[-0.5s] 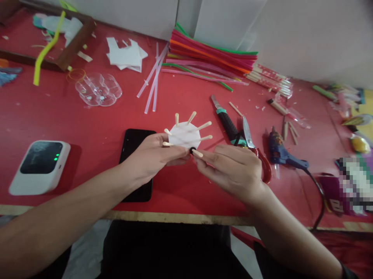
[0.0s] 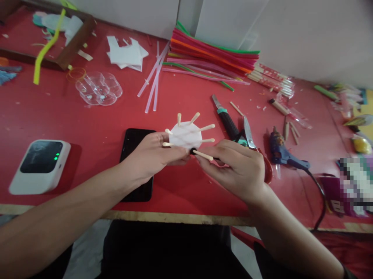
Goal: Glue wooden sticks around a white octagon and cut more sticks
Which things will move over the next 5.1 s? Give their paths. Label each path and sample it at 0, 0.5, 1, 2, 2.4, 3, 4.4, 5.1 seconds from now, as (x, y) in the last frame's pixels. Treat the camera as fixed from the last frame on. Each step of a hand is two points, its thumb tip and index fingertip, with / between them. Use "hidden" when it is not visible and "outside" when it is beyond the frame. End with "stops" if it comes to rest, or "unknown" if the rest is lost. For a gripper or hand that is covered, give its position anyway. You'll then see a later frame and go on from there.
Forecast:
white octagon with wooden sticks: (185, 136) (187, 138) (190, 139) (191, 138) (191, 138) (194, 135) (192, 140) (192, 147)
black pipe cleaner: (222, 163) (220, 164) (240, 142) (238, 144) (239, 144) (241, 144) (218, 150) (228, 150)
short wooden stick: (203, 155) (199, 156) (195, 158) (195, 162) (195, 161) (204, 153) (193, 152) (188, 167)
left hand: (193, 150)/(192, 145) (195, 154)/(196, 149) (199, 165)/(198, 140) (204, 181)/(207, 156) (204, 180)/(204, 143) (200, 147)/(198, 136) (198, 157)/(197, 146) (192, 163)/(199, 157)
right hand: (201, 154)/(199, 156) (202, 155)/(197, 156) (202, 156)/(197, 156) (200, 160)/(200, 162) (200, 160)/(199, 162) (207, 152)/(202, 152) (215, 151)/(210, 151) (208, 158)/(209, 150)

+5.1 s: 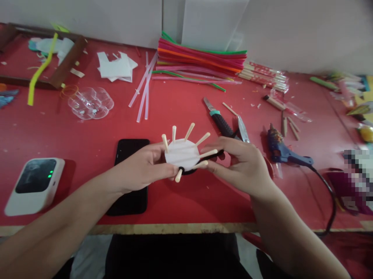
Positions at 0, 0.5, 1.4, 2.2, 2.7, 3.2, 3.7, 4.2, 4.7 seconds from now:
white octagon with wooden sticks: (182, 154) (183, 161) (184, 150) (189, 139) (191, 139) (186, 148) (168, 133) (173, 137) (173, 135)
black pipe cleaner: (219, 154) (209, 164) (210, 159) (195, 156) (197, 155) (192, 164) (213, 161) (235, 156) (211, 154)
short wooden stick: (179, 175) (174, 176) (177, 156) (177, 153) (177, 157) (172, 161) (180, 141) (190, 160) (190, 159)
left hand: (183, 170)/(189, 164) (181, 176)/(194, 165) (186, 170)/(188, 146) (186, 156)/(180, 133) (185, 166)/(184, 133) (178, 144)/(178, 141) (175, 143)/(171, 141) (174, 153)/(160, 148) (177, 149)/(166, 142)
right hand: (199, 164)/(200, 156) (199, 172)/(194, 165) (200, 164)/(195, 160) (203, 155)/(196, 153) (205, 154)/(198, 152) (201, 160)/(194, 157) (198, 157)/(195, 157) (192, 172)/(186, 174) (214, 159)/(212, 159)

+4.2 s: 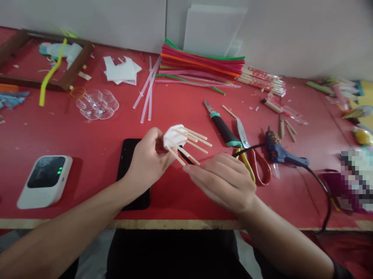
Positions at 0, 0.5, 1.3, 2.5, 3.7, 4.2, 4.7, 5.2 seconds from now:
white octagon with wooden sticks: (175, 137) (176, 135) (173, 134) (178, 139) (174, 134) (168, 129) (167, 128) (165, 128)
black pipe cleaner: (233, 155) (211, 153) (225, 148) (227, 145) (228, 151) (237, 149) (246, 149) (211, 153)
short wooden stick: (191, 159) (192, 158) (189, 148) (193, 154) (193, 155) (190, 154) (187, 154) (187, 154)
left hand: (176, 152)/(163, 147) (179, 148)/(169, 142) (179, 143)/(177, 141) (184, 152)/(173, 146) (177, 140)/(173, 137) (174, 137)/(168, 135) (172, 136)/(167, 133) (169, 135)/(166, 132)
right hand: (193, 169)/(188, 171) (214, 158)/(213, 157) (217, 145)/(215, 145) (192, 155)/(190, 160) (197, 152)/(193, 159) (203, 144)/(202, 140) (210, 132)/(202, 133) (212, 137)/(213, 134)

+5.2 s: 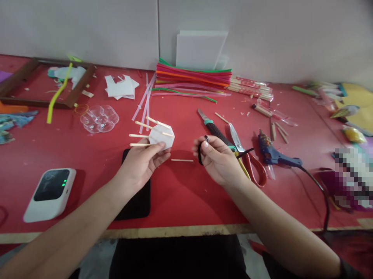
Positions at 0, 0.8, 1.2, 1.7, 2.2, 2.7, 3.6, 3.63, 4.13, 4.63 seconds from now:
white octagon with wooden sticks: (161, 137) (164, 139) (165, 139) (163, 136) (163, 138) (163, 139) (164, 136) (164, 136) (173, 150) (176, 150)
black pipe cleaner: (202, 158) (206, 160) (204, 159) (206, 159) (208, 142) (230, 123) (223, 120) stops
short wooden stick: (182, 160) (182, 160) (182, 160) (182, 160) (182, 160) (182, 160) (191, 160) (190, 160) (194, 163) (194, 163)
blue hot glue gun: (272, 153) (272, 153) (272, 153) (272, 153) (272, 153) (272, 153) (272, 153) (272, 153) (270, 153) (293, 187)
left hand: (165, 143)/(162, 141) (170, 146)/(165, 142) (172, 146)/(168, 141) (170, 143)/(164, 139) (170, 146)/(163, 143) (166, 146)/(160, 141) (173, 150)/(157, 122) (173, 151)/(157, 122) (183, 168)/(161, 140) (184, 170)/(166, 139)
right hand: (203, 144)/(205, 141) (207, 140)/(202, 141) (208, 144)/(208, 146) (209, 150)/(207, 152) (202, 141)/(204, 142) (190, 125)/(183, 125) (194, 160)/(190, 161) (194, 161)/(191, 162) (272, 157)/(267, 146) (253, 188)/(261, 174)

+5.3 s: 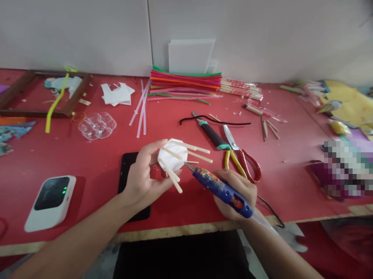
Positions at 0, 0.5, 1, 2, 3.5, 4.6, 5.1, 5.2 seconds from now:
white octagon with wooden sticks: (173, 156) (174, 155) (177, 162) (157, 143) (170, 149) (172, 151) stops
blue hot glue gun: (221, 191) (223, 190) (219, 182) (200, 160) stops
left hand: (179, 174)/(164, 143) (177, 175)/(165, 144) (173, 177)/(164, 151) (167, 156)/(147, 133) (175, 163)/(168, 143) (177, 164)/(169, 140) (176, 164)/(164, 134) (176, 165)/(165, 136)
right hand: (216, 191)/(212, 181) (217, 190)/(214, 182) (213, 183)/(211, 172) (178, 169)/(178, 172) (194, 159)/(200, 149) (194, 163)/(199, 146) (193, 163)/(198, 146) (193, 163)/(195, 146)

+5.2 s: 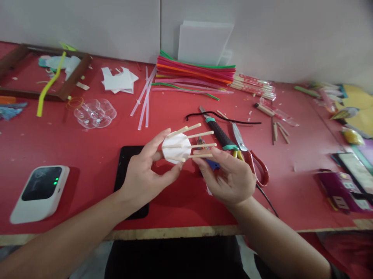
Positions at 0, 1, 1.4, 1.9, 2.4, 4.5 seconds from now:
short wooden stick: (201, 156) (198, 157) (197, 158) (196, 154) (197, 154) (195, 127)
right hand: (199, 163)/(206, 146) (194, 160)/(191, 156) (193, 162)/(189, 158) (192, 165)/(201, 145) (201, 159)/(201, 146) unknown

